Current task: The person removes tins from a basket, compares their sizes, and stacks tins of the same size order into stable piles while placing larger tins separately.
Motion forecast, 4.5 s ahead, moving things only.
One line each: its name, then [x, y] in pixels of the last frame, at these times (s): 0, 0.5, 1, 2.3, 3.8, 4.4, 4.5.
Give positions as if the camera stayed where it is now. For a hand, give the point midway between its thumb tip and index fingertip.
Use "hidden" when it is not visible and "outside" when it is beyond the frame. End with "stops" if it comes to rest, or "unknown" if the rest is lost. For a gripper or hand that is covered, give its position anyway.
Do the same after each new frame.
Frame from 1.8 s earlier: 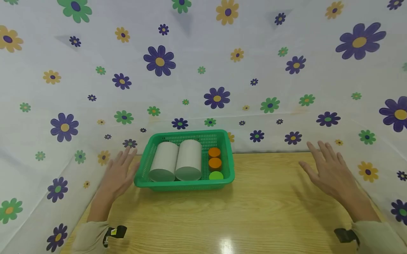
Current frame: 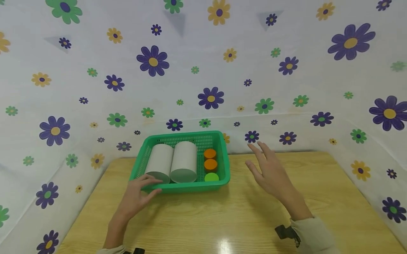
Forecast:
small green tin: [212, 178] [212, 178] [212, 178] [212, 178] [206, 173] [205, 169] [204, 170]
right hand: [248, 152] [233, 153] [215, 158] [204, 174] [203, 172] [203, 167] [202, 168]

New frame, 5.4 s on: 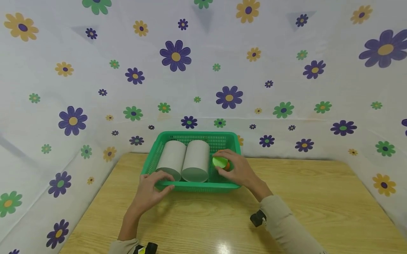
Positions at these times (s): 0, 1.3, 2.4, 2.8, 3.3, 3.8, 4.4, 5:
small green tin: [220, 163] [255, 162] [267, 168] [268, 173] stops
right hand: [216, 161] [253, 161] [265, 165] [266, 169] [265, 170] [267, 167] [263, 161] [259, 161]

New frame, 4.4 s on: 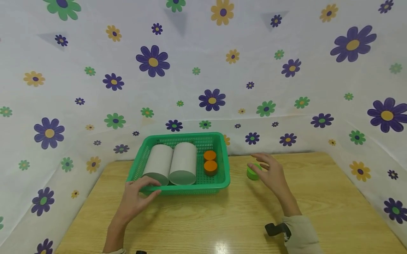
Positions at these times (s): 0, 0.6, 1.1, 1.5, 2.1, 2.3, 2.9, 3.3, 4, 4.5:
right hand: [249, 159] [245, 158] [236, 159] [229, 159] [216, 162] [212, 164] [205, 169] stops

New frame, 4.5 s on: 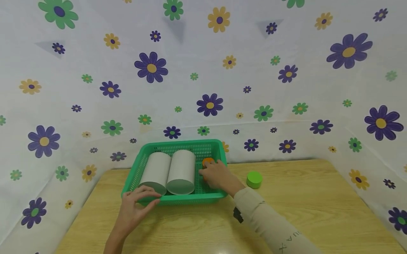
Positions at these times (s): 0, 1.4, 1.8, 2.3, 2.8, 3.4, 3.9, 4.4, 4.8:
small orange tin: hidden [209, 172] [213, 172] [221, 171] [229, 172] [241, 171] [246, 167] [252, 167] [254, 168]
right hand: [204, 176] [206, 172] [210, 173] [216, 171] [223, 171] [236, 169] [243, 166] [250, 165] [252, 165]

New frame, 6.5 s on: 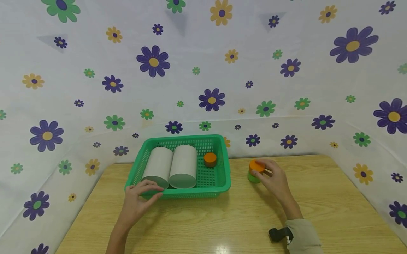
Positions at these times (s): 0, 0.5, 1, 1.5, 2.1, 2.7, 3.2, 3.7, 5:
right hand: [254, 165] [254, 166] [256, 163] [253, 160] [242, 161] [226, 160] [217, 159] [211, 157] [205, 159]

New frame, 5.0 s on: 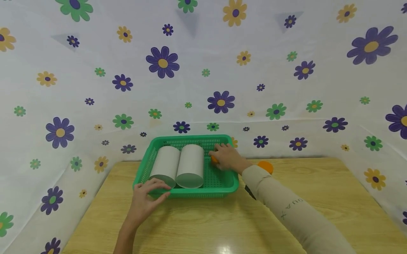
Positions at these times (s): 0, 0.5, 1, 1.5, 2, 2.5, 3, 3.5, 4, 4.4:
small orange tin: [214, 160] [215, 160] [214, 162] [214, 162] [212, 161] [214, 157] [217, 157] [217, 160] [223, 161] [232, 162]
right hand: [212, 159] [211, 160] [213, 160] [211, 161] [210, 160] [211, 157] [212, 158] [213, 160] [219, 161] [228, 161]

